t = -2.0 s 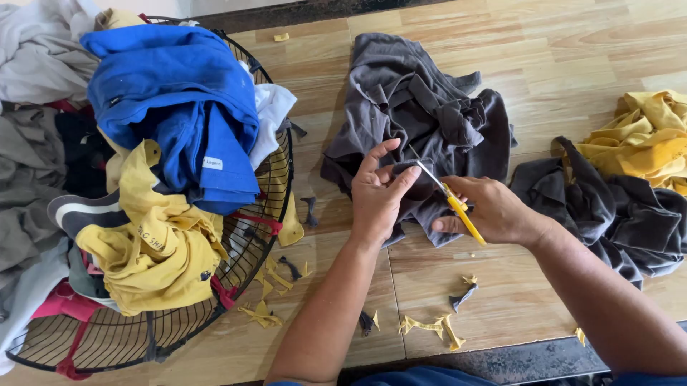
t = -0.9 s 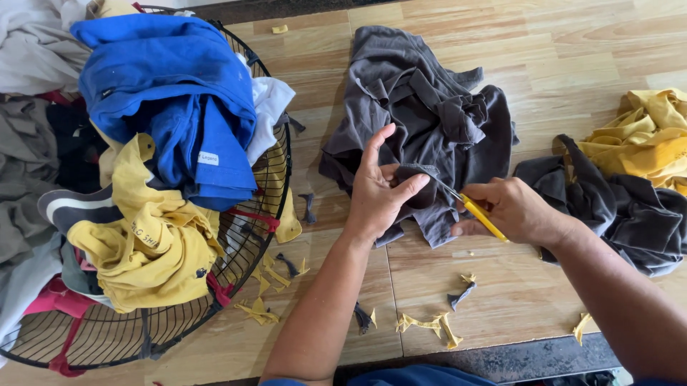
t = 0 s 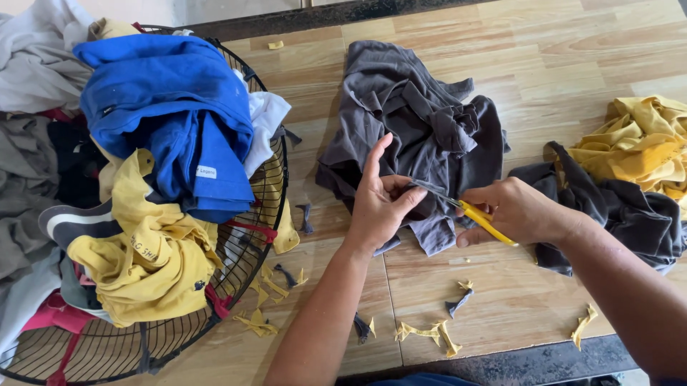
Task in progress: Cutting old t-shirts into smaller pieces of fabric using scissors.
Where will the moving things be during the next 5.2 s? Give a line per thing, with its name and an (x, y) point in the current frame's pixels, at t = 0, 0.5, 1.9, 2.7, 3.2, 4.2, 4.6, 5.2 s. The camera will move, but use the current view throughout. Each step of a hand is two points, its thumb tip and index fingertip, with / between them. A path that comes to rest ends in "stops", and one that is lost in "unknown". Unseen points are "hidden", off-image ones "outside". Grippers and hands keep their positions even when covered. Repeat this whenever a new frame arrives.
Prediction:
yellow-handled scissors: (465, 208) (468, 208) (473, 209) (481, 212) (483, 216) (468, 146) (457, 150) (454, 158)
left hand: (421, 195)/(388, 136) (419, 194)/(378, 134) (422, 194)/(383, 132) (430, 206)/(388, 138) (431, 211)/(393, 142) (395, 173)/(351, 139) (409, 182)/(351, 136) (404, 176)/(356, 138)
right hand: (463, 248)/(468, 220) (467, 243)/(478, 222) (469, 246)/(490, 222) (484, 255)/(499, 218) (483, 254)/(511, 225) (418, 174)/(430, 138) (416, 172)/(436, 133) (411, 171)/(438, 135)

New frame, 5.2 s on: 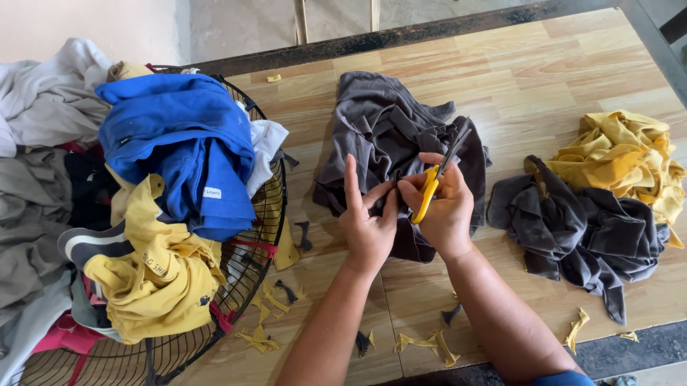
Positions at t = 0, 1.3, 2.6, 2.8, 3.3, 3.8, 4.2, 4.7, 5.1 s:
yellow-handled scissors: (438, 175) (435, 197) (445, 168) (446, 170) (435, 215) (437, 209) (431, 213) stops
left hand: (393, 192)/(346, 159) (382, 190)/(353, 161) (397, 197)/(360, 159) (396, 194)/(362, 159) (391, 197)/(354, 153) (396, 201)/(358, 154) (402, 203)/(362, 155) (403, 209)/(373, 158) (404, 207)/(373, 159)
right hand: (400, 188)/(422, 154) (392, 203)/(401, 174) (402, 191)/(411, 165) (404, 194)/(413, 168) (427, 255)/(416, 209) (440, 252)/(429, 207) (423, 251)/(416, 197) stops

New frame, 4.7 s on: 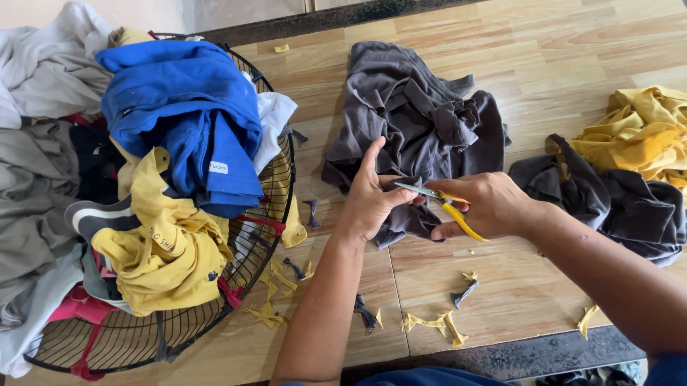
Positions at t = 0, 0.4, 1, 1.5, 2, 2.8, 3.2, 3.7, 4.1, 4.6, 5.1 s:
yellow-handled scissors: (442, 199) (441, 198) (438, 198) (438, 191) (436, 186) (432, 184) (456, 161) (454, 162) (445, 201) (446, 204) (429, 199)
left hand: (414, 194)/(384, 141) (415, 193)/(384, 142) (411, 193)/(382, 144) (410, 180)/(406, 170) (409, 178)/(404, 167) (404, 176)/(406, 177) (409, 177)/(409, 177) (401, 179)/(387, 158) (399, 185)/(376, 156) (403, 193)/(383, 155) (396, 179)/(363, 139)
right hand: (434, 241)/(429, 187) (434, 240)/(428, 186) (433, 236)/(428, 187) (429, 224)/(427, 171) (423, 218)/(425, 203) (406, 188)/(415, 150) (415, 186)/(423, 150) (409, 185)/(421, 152) (441, 241)/(425, 194) (449, 245)/(424, 205) (416, 233)/(412, 195)

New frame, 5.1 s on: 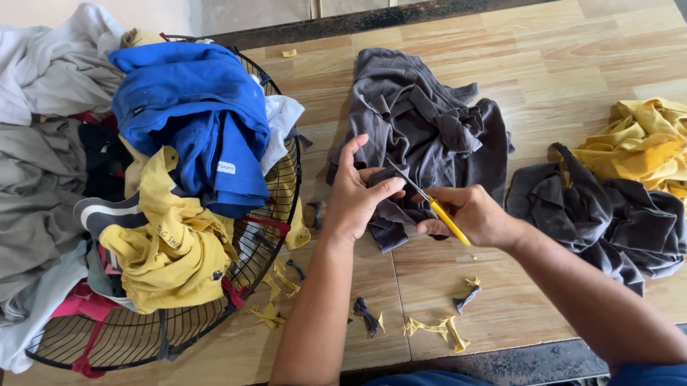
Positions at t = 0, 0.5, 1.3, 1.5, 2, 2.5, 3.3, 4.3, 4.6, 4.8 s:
left hand: (400, 183)/(367, 142) (406, 196)/(382, 151) (405, 199)/(389, 150) (407, 201)/(390, 152) (404, 192)/(386, 161) (406, 186)/(406, 182) (404, 176)/(407, 180) (406, 185)/(410, 191) (405, 182)/(410, 188) (401, 182)/(406, 187)
right hand: (418, 237)/(415, 199) (419, 245)/(416, 191) (420, 245)/(421, 191) (421, 248)/(417, 189) (422, 240)/(423, 188) (406, 235)/(415, 189) (401, 214)/(420, 176) (401, 224)/(428, 198) (401, 223)/(428, 206) (402, 221)/(428, 206)

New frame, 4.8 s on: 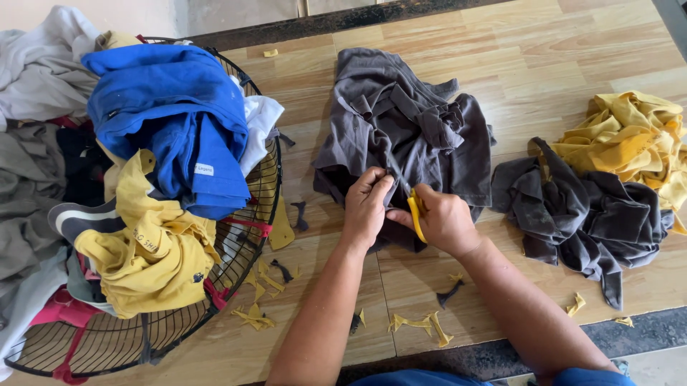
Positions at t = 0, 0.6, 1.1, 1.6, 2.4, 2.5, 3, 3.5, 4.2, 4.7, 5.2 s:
yellow-handled scissors: (410, 199) (426, 169) (435, 150) (430, 147) (443, 156) (463, 148) (495, 138) (511, 153) (441, 176) stops
dark grey t-shirt: (404, 142) (401, 143) (400, 146) (396, 147) (393, 149) (390, 149) (396, 136) stops
left hand: (389, 180)/(394, 185) (389, 181)/(390, 178) (391, 189)/(397, 179) (400, 183)/(395, 179) (299, 82)/(299, 90) (277, 89)/(279, 97) (373, 157)/(367, 130) (411, 189)/(419, 180) (379, 166)/(385, 158) (354, 161)/(354, 148) (416, 202)/(386, 147)
right hand: (392, 220)/(417, 204) (397, 186)/(406, 161) (403, 181)/(411, 153) (397, 177)/(403, 140) (415, 184)/(405, 151) (436, 169)/(428, 134) (460, 145)/(464, 128) (466, 142)/(484, 131) (403, 188)/(416, 143) (403, 186)/(414, 151) (406, 196)/(408, 162)

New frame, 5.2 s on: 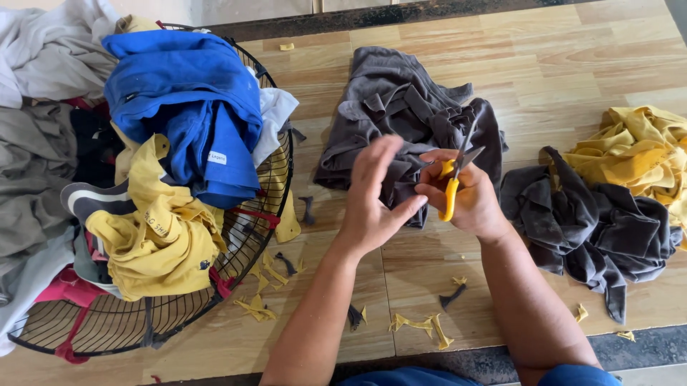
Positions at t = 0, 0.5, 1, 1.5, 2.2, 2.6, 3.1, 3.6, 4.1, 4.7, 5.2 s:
yellow-handled scissors: (455, 174) (466, 168) (468, 166) (466, 168) (467, 171) (420, 193) (419, 198) (424, 201) (432, 206) (442, 209) (444, 210)
left hand: (428, 199)/(402, 141) (413, 186)/(412, 177) (407, 180)/(407, 179) (411, 182)/(410, 176) (405, 181)/(398, 176) (386, 170)/(369, 155) (393, 170)/(371, 149) (402, 174)/(373, 140) (407, 177)/(373, 139) (416, 186)/(382, 143) (415, 187)/(382, 141)
right hand: (417, 193)/(422, 159) (419, 194)/(427, 158) (424, 187)/(433, 156) (419, 185)/(430, 152) (418, 189)/(426, 156) (398, 222)/(400, 190) (398, 230)/(410, 215) (409, 233)/(411, 207) (413, 238)/(419, 197) (425, 242)/(430, 205) (433, 245)/(435, 206)

